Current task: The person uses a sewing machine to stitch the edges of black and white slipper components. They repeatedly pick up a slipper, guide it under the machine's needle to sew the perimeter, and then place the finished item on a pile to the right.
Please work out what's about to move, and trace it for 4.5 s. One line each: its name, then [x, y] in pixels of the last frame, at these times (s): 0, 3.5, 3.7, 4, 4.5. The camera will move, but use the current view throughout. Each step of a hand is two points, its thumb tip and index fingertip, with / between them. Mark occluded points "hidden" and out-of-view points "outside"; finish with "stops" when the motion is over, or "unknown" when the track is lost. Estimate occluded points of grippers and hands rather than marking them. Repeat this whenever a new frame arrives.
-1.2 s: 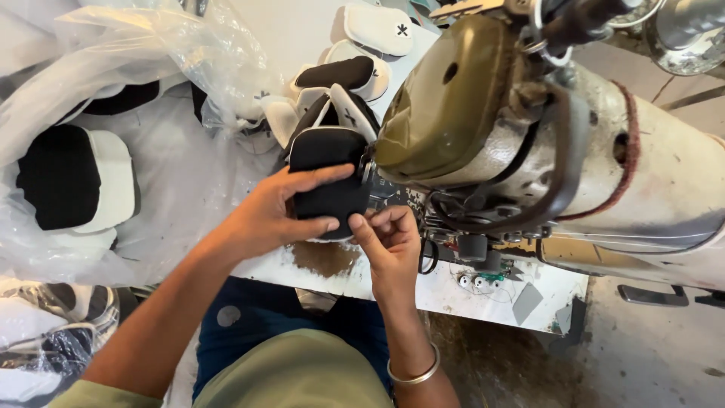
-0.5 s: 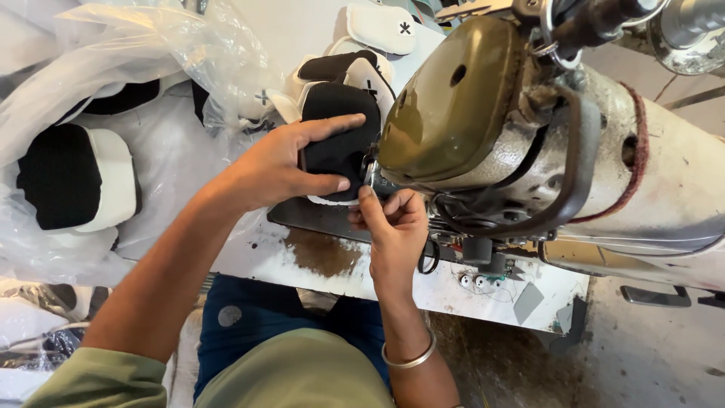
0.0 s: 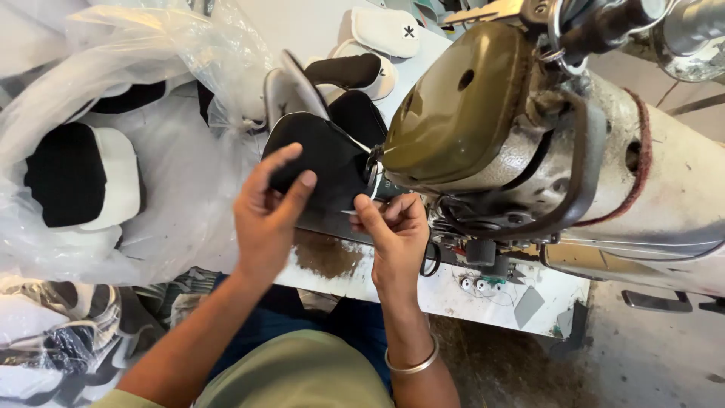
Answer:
black and white slipper piece: [315, 164] [357, 153] stops
black and white slipper piece: [67, 176] [316, 285] [311, 293] [304, 304] [324, 305]
left hand: [313, 185]/[301, 153] [303, 293]/[323, 262] [314, 297]/[326, 279] [303, 302]/[312, 280] [333, 320]/[341, 296]

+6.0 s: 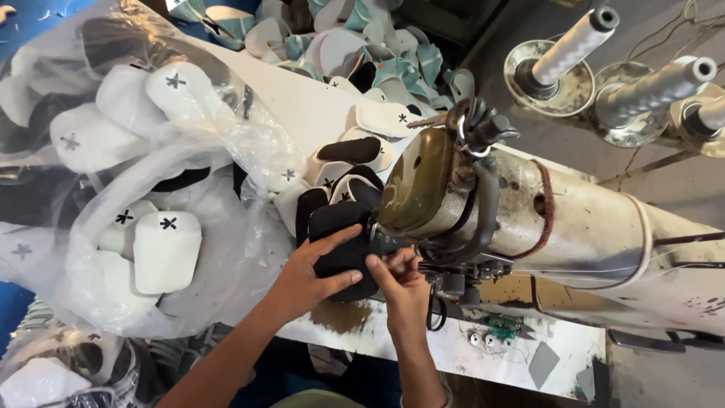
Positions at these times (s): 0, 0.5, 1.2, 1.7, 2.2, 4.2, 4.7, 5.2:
black and white slipper piece: [343, 250] [347, 232] [340, 204] [325, 218] [332, 244] [360, 193] stops
black and white slipper piece: [167, 252] [167, 252] [167, 252] [167, 252] [167, 252] [299, 298] [344, 347] [324, 331]
left hand: [357, 280]/[356, 229] [351, 263]/[363, 210] [355, 234]/[353, 174] [318, 226]/[312, 203] [332, 275]/[330, 257] [284, 318]/[289, 302] [335, 350]/[350, 323] [326, 344]/[335, 308]
right hand: [379, 258]/[399, 266] [370, 272]/[386, 276] [374, 245]/[389, 263] stops

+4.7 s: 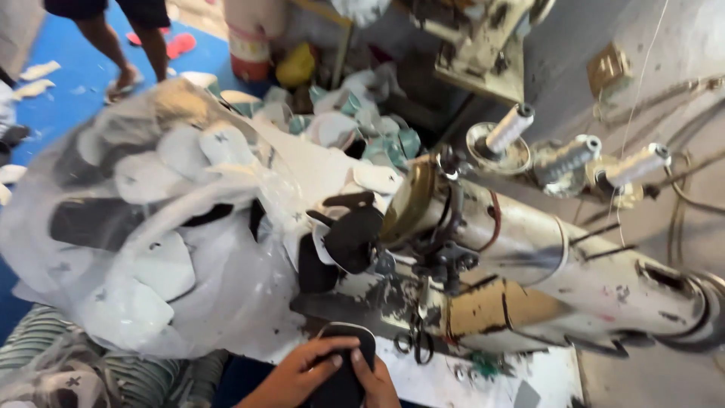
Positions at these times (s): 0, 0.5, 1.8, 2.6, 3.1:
black and white slipper piece: [342, 365] [330, 338] [353, 270] [354, 240] [339, 244]
left hand: [337, 361]/[349, 338] [331, 349]/[339, 320] [357, 300]/[360, 257] [355, 266]/[370, 222] [353, 276]/[340, 241]
right hand: [359, 356]/[347, 343] [354, 363]/[340, 359] [369, 293]/[382, 292] [371, 278]/[385, 287] [371, 276]/[388, 285]

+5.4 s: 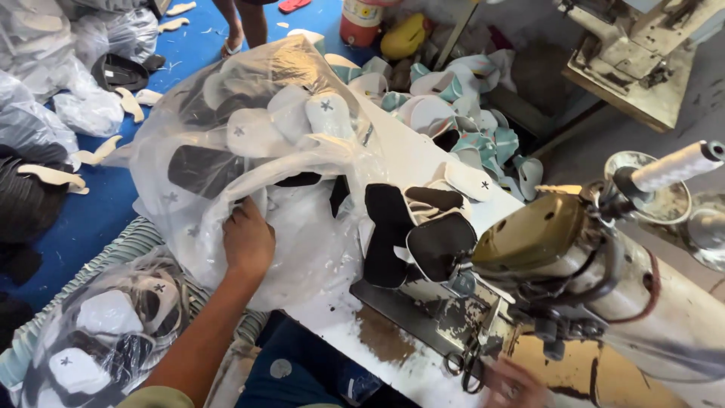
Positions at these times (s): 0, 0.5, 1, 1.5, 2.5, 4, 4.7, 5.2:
black and white slipper piece: [240, 215] [383, 338] [392, 350] [416, 352] [439, 278] [424, 249] [420, 271] [424, 265]
left hand: [266, 226]/[242, 201] [355, 331]/[369, 320] [382, 340]/[390, 314] [410, 388]/[427, 345] [436, 311]/[450, 265] [439, 283]/[431, 244] [416, 297]/[412, 278] [429, 307]/[429, 281]
right hand: [464, 381]/[480, 376] [414, 338]/[398, 319] [398, 375]/[396, 361] [439, 350]/[432, 338] [451, 301]/[468, 309] [453, 292]/[471, 304] [464, 291]/[474, 309] [453, 293]/[469, 307]

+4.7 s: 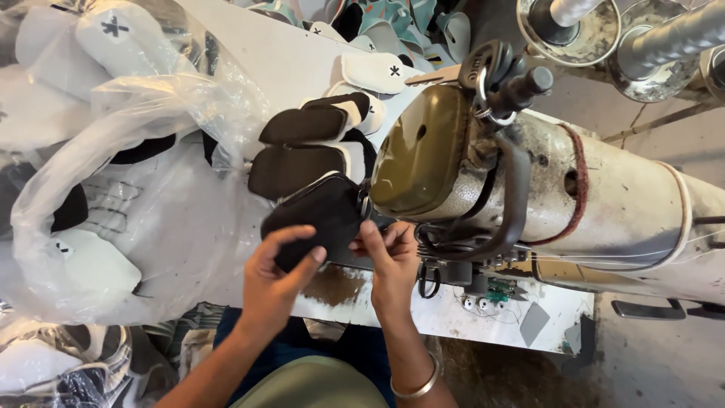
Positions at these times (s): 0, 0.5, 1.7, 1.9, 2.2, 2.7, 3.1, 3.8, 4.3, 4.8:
black and white slipper piece: [315, 221] [320, 212] [335, 179] stops
black and white slipper piece: hidden hidden hidden hidden hidden [1, 266] [1, 266] [119, 231] [151, 388] outside
clear plastic bag of slipper pieces: [119, 164] [119, 164] [119, 164] [109, 160] [84, 184] [106, 186] [65, 195] [95, 184] stops
left hand: [318, 254]/[309, 232] [337, 258]/[331, 228] outside outside outside outside outside [182, 254]/[176, 220] [158, 332]/[133, 298] [258, 353]/[255, 313]

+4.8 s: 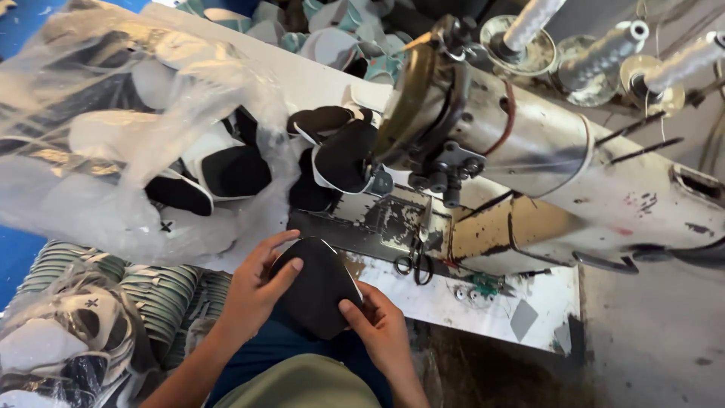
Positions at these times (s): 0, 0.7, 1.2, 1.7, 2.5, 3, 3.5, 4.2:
black and white slipper piece: [316, 287] [316, 274] [319, 270] [343, 247] [352, 170] [354, 164] [350, 139] [333, 151]
left hand: [296, 264]/[295, 235] [314, 275]/[320, 261] [320, 286]/[327, 270] [346, 288]/[356, 251] [359, 216]/[359, 173] [350, 207]/[360, 165] [349, 180]/[367, 135] [326, 176]/[318, 156]
right hand: [346, 304]/[346, 283] [344, 295]/[343, 285] [346, 302]/[346, 285] [372, 257]/[367, 254] [370, 204]/[391, 201] [368, 215]/[385, 219] [366, 199]/[382, 212] [369, 194]/[388, 207]

